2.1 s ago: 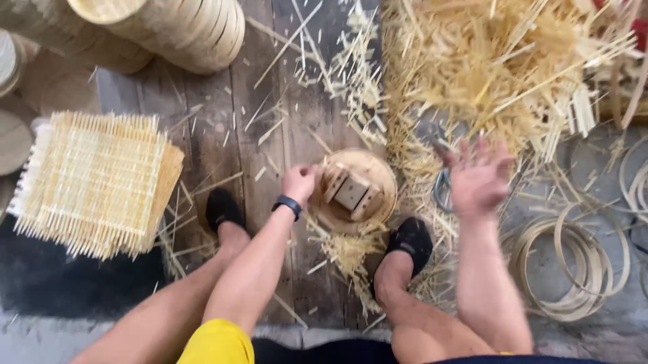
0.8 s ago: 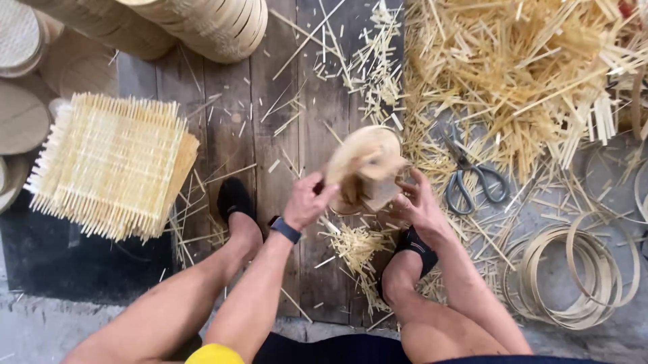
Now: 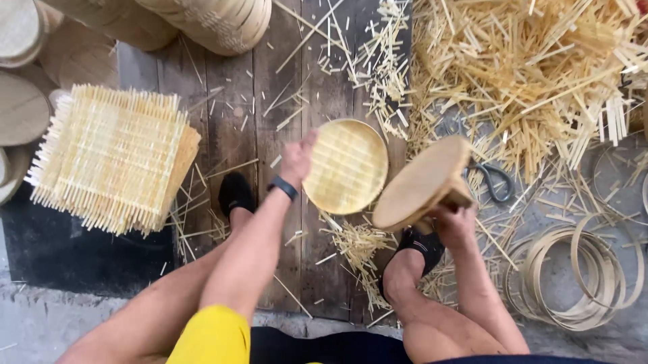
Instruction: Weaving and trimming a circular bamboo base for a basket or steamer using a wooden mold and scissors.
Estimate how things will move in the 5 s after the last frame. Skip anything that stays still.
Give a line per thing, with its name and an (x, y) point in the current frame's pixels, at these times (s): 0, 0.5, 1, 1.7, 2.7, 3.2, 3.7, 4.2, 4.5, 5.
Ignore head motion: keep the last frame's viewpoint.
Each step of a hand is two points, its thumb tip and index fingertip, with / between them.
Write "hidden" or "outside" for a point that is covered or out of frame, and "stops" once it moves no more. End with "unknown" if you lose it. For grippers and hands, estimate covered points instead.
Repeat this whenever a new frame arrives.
round wooden mold: (425, 185) (448, 185) (445, 195) (422, 195) (376, 165) hidden hidden hidden hidden hidden
round woven bamboo tray: (344, 167) (341, 146) outside outside outside hidden hidden hidden hidden hidden
woven bamboo mat: (108, 157) (108, 157) (108, 157) (108, 157) (127, 154) (357, 161) (370, 164) (367, 150) (371, 154) (371, 154)
thin bamboo hoop: hidden hidden hidden hidden hidden hidden hidden hidden (641, 275) (468, 173)
left hand: (312, 136)/(313, 159) (352, 193)/(361, 171) outside outside (177, 145)/(161, 136) (359, 217)/(364, 208) (324, 168)/(319, 164) (321, 155)/(307, 140) (307, 132)/(278, 110) (347, 122)/(375, 121)
right hand: (433, 205)/(436, 186) (455, 205)/(458, 186) (455, 212)/(454, 202) (436, 216)/(423, 208) (410, 189)/(398, 200) (423, 167)/(416, 168) (416, 178)/(417, 171) (583, 221)/(630, 224) (627, 289)/(635, 281) (615, 165)/(555, 153)

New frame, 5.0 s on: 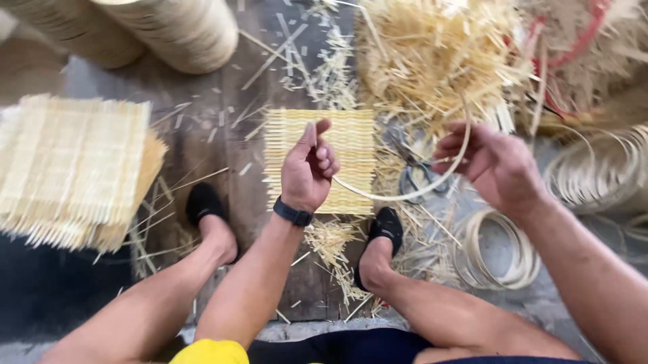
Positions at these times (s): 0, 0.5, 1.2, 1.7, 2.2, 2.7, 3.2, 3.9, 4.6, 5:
woven bamboo mat: (322, 161) (322, 161) (322, 161) (322, 161) (322, 161) (322, 161) (322, 161) (324, 175) (320, 180) (322, 187)
thin bamboo hoop: (400, 152) (382, 188) (355, 240) (324, 158) (317, 170) (314, 178) (320, 179) hidden hidden hidden
left hand: (306, 127)/(327, 125) (289, 153)/(308, 143) (288, 132)/(301, 180) (251, 130)/(271, 140) (262, 158)/(267, 162) (270, 176)/(268, 174) (279, 178)/(275, 174) (301, 154)/(299, 144) (312, 129)/(317, 132) (313, 133)/(306, 142)
right hand: (479, 129)/(448, 128) (359, 107)/(394, 68) (316, 173)/(311, 170) (392, 125)/(377, 146) (358, 161)/(364, 153) (354, 168)/(359, 162) (360, 172)/(367, 166) (331, 196)/(342, 162) (327, 137)/(327, 136) (352, 143)/(344, 139)

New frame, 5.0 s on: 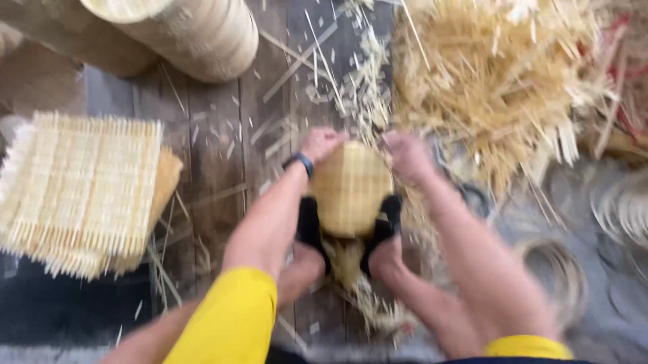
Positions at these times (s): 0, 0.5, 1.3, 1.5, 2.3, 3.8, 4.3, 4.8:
round wooden mold: hidden (368, 185) (354, 196) (351, 190) (360, 195) stops
woven bamboo mat: (351, 188) (392, 219) (370, 199) (367, 192) (373, 198) stops
large metal scissors: (461, 187) (461, 187) (447, 198) (454, 195) (415, 190) (411, 185) (411, 180) (416, 184)
left hand: (347, 129)/(338, 136) (360, 218)/(372, 208) (362, 213)/(358, 170) (357, 228)/(356, 162) (352, 218)/(371, 174) (357, 225)/(382, 203) (373, 210)/(342, 163) (347, 223)/(363, 167)
right hand: (392, 146)/(383, 140) (476, 213)/(476, 207) (435, 212)/(442, 215) (418, 210)/(417, 218) (428, 203)/(439, 198) (415, 189)/(431, 179) (416, 193)/(432, 177) (429, 194)/(438, 189)

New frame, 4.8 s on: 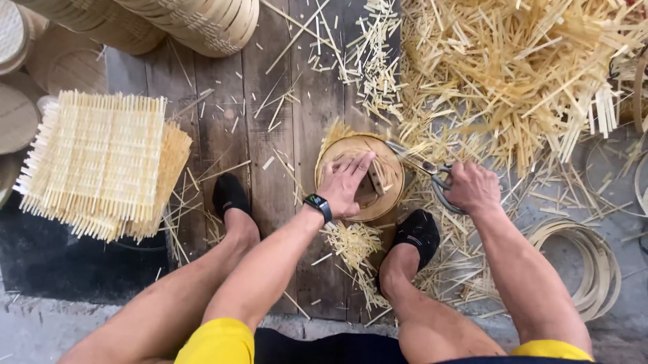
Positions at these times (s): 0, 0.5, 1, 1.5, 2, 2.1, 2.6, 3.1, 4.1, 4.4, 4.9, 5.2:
round wooden mold: (361, 177) (356, 173) (363, 178) (365, 182) (362, 179) (361, 178) (371, 186) (371, 186) (365, 177) (382, 175) (436, 185) (438, 185)
woven bamboo mat: (360, 177) (356, 173) (363, 179) (365, 182) (362, 179) (361, 178) (371, 189) (370, 183) (364, 179) (370, 161) (335, 168) (337, 161)
large metal scissors: (430, 169) (424, 165) (422, 166) (416, 164) (424, 170) (435, 169) (476, 174) stops
left hand: (353, 207)/(369, 149) (381, 194)/(360, 149) (363, 210)/(378, 180) (369, 211)/(375, 159) (367, 212)/(386, 162) (362, 214)/(386, 166) (378, 143)/(374, 141) (340, 140)/(335, 136) (332, 192)/(334, 187) (348, 170)/(350, 153) (295, 141)/(294, 148) (351, 214)/(358, 186)
right hand: (447, 180)/(458, 175) (436, 180)/(453, 172) (427, 178)/(448, 169) (425, 177)/(447, 158) (430, 184)/(450, 170) (445, 182)/(458, 181) (417, 188)/(423, 184) (408, 193)/(410, 193) (401, 195)/(407, 190) (372, 192)/(403, 167) (462, 200)/(449, 182) (465, 202)/(452, 185)

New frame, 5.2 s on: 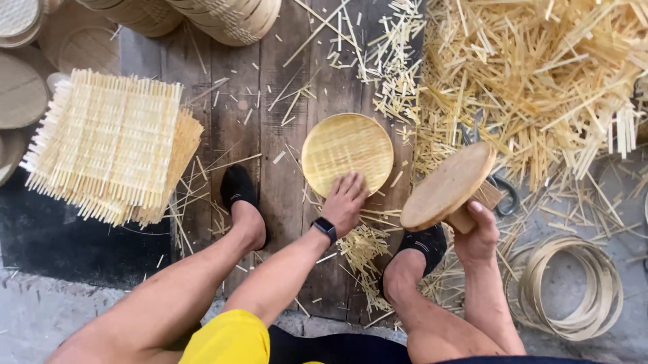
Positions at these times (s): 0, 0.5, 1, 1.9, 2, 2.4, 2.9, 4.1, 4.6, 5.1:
round wooden mold: (451, 187) (446, 194) (438, 196) (367, 169) (367, 174) hidden hidden hidden hidden hidden
woven bamboo mat: (347, 156) outside outside outside stops
woven bamboo mat: (104, 139) (104, 139) (104, 139) (107, 143) (131, 138) (376, 179) (381, 172) (217, 111) (129, 164) (129, 164)
left hand: (357, 210)/(367, 182) outside outside (163, 148)/(163, 143) (168, 139)/(170, 135) (358, 239)/(365, 232) (354, 235)/(363, 213) (163, 142)/(170, 147) (230, 179)/(204, 172) (321, 176)/(318, 169)
right hand: (477, 206)/(464, 188) (476, 210)/(460, 196) (467, 212)/(456, 195) (400, 189)/(401, 191) (416, 184)/(420, 184) (433, 188)/(421, 184) (462, 180)/(423, 178) (422, 183)/(422, 179) (413, 189)/(417, 180) (407, 188)/(414, 179)

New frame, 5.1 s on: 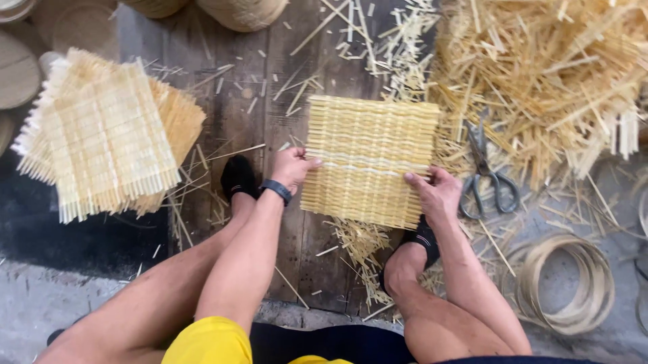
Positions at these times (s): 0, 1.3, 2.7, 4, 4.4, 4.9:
woven bamboo mat with pale stripe: (371, 162) (385, 144) stops
thin bamboo hoop: hidden (593, 247) (397, 206) (379, 148) (383, 146) (390, 142)
left hand: (321, 160)/(318, 153) (447, 135)/(463, 137) (329, 118)/(334, 144) (332, 143)/(329, 136) (338, 144)/(336, 138) (345, 137)/(342, 131)
right hand: (408, 173)/(415, 166) (465, 263)/(479, 242) (497, 163)/(463, 170) (428, 153)/(436, 148) (435, 148)/(438, 146) (442, 142)/(449, 136)

